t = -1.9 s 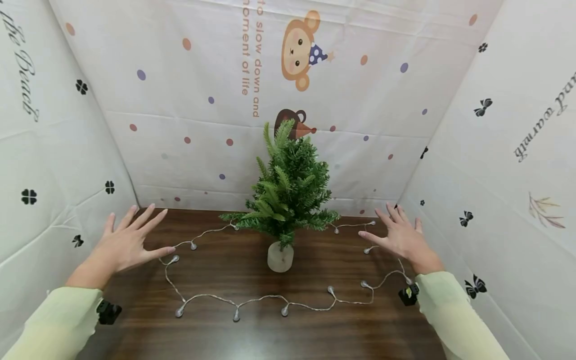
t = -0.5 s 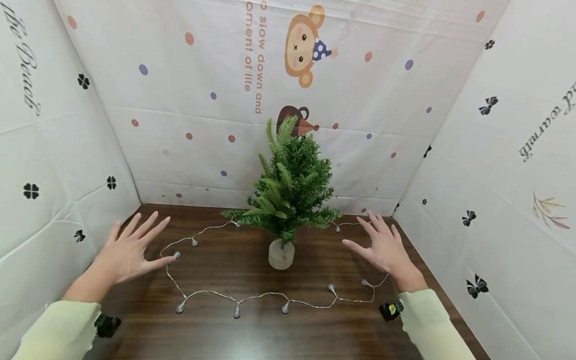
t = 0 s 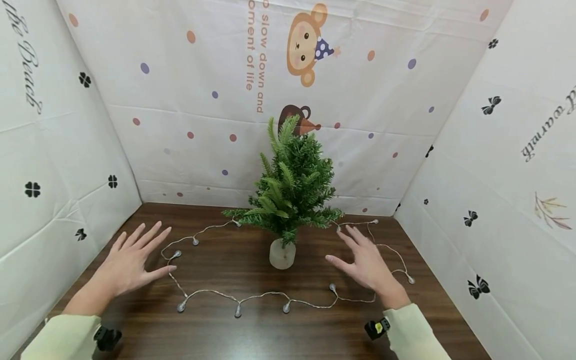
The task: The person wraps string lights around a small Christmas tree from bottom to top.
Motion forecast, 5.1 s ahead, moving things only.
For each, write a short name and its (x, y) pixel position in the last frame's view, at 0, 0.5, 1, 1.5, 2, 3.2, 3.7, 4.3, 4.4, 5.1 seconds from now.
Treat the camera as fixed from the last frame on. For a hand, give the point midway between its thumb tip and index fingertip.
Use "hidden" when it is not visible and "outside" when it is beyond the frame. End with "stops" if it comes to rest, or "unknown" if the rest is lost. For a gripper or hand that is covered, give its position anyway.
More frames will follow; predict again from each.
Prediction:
white globe string lights: (286, 296) (286, 296) (286, 296) (286, 296) (286, 296) (286, 295) (285, 293) (235, 272) (240, 273) (277, 259)
left hand: (170, 248) (174, 262) (171, 272) (174, 276) (178, 281) (177, 283) (176, 281) (183, 265) (184, 264) (198, 246)
right hand: (336, 246) (311, 259) (278, 273) (248, 285) (228, 290) (213, 296) (216, 296) (241, 278) (248, 278) (299, 270)

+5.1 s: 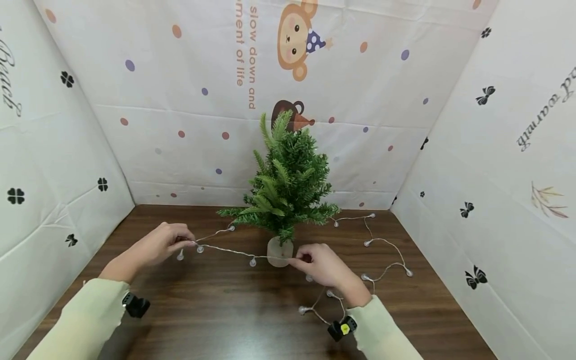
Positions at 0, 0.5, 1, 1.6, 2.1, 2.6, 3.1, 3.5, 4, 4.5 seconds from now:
white globe string lights: (275, 258) (282, 261) (288, 246) (288, 236) (298, 221) (323, 220) (340, 224) (351, 236) (361, 226) (364, 222)
left hand: (192, 248) (190, 238) (190, 228) (199, 206) (206, 196) (222, 188) (230, 202) (238, 217) (246, 223) (252, 231)
right hand: (297, 268) (328, 274) (358, 260) (379, 248) (404, 240) (449, 239) (494, 241) (493, 234) (499, 213) (500, 195)

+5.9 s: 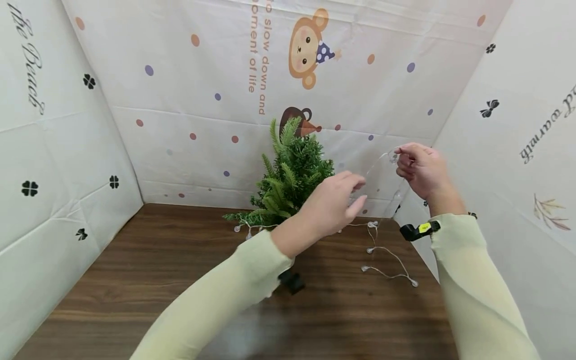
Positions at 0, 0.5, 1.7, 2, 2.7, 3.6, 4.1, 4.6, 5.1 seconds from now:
white globe string lights: (364, 205) (372, 199) (372, 190) (373, 190) (380, 202) (350, 189) (321, 188) (314, 185) (314, 186)
left hand: (369, 190) (383, 170) (378, 163) (378, 165) (376, 168) (351, 155) (274, 102) (284, 118) (294, 119)
right hand: (403, 149) (399, 156) (412, 197) (415, 215) (442, 186) (383, 108) (338, 108) (305, 111) (297, 113)

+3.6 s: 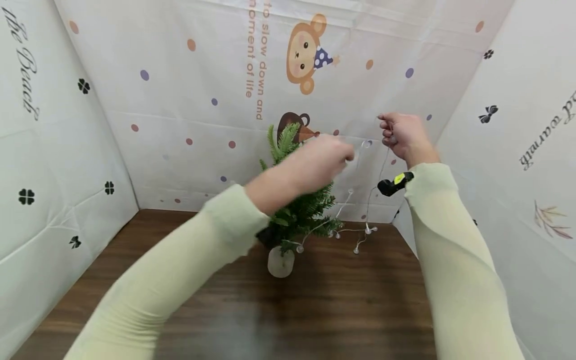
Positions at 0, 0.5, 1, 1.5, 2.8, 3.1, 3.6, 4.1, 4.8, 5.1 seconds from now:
white globe string lights: (349, 195) (320, 194) (312, 190) (312, 192) (311, 189) (311, 189) (310, 187) (311, 182) (310, 173) (305, 168)
left hand: (349, 161) (271, 107) (281, 123) (292, 124) (268, 119) (264, 121) (255, 120) (259, 123) (258, 116) (258, 124)
right hand: (382, 113) (336, 113) (303, 116) (295, 118) (352, 126) (355, 129) (369, 125) (367, 98) (356, 65) (344, 46)

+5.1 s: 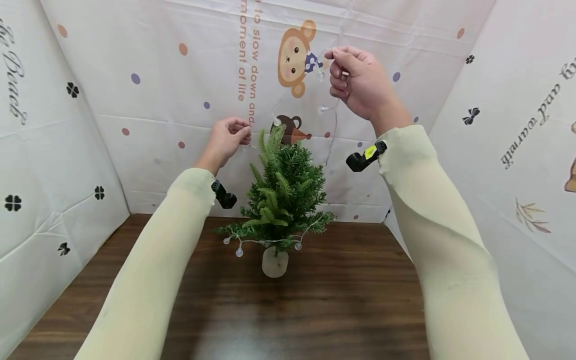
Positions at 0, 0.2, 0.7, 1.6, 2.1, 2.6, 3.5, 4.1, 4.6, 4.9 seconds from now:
white globe string lights: (297, 170) (296, 170) (294, 170) (288, 170) (292, 175) (293, 178) (310, 187) (313, 208) (330, 222) (339, 214)
left hand: (251, 126) (252, 124) (240, 137) (260, 129) (234, 124) (226, 137) (219, 177) (237, 212) (266, 231) (273, 229)
right hand: (333, 52) (332, 44) (318, 74) (289, 71) (351, 116) (359, 138) (398, 166) (422, 189) (439, 193) (447, 181)

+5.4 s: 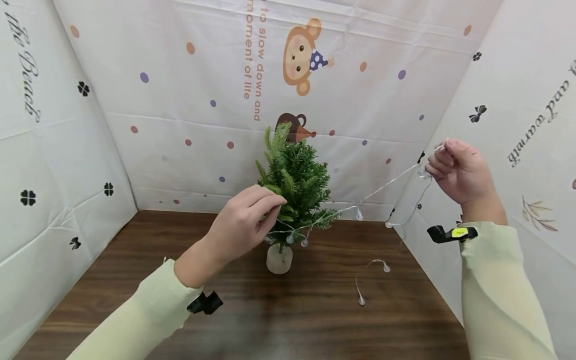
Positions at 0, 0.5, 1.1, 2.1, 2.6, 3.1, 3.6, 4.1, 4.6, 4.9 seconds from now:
white globe string lights: (351, 208) (351, 210) (343, 209) (349, 183) (349, 187) (351, 184) (348, 181) (347, 180) (343, 183) (338, 185)
left hand: (284, 208) (312, 216) (302, 214) (311, 197) (373, 156) (377, 156) (374, 151) (372, 152) (365, 148) (361, 151)
right hand: (456, 153) (453, 135) (451, 139) (448, 116) (420, 117) (413, 131) (396, 178) (411, 188) (437, 141) (420, 122)

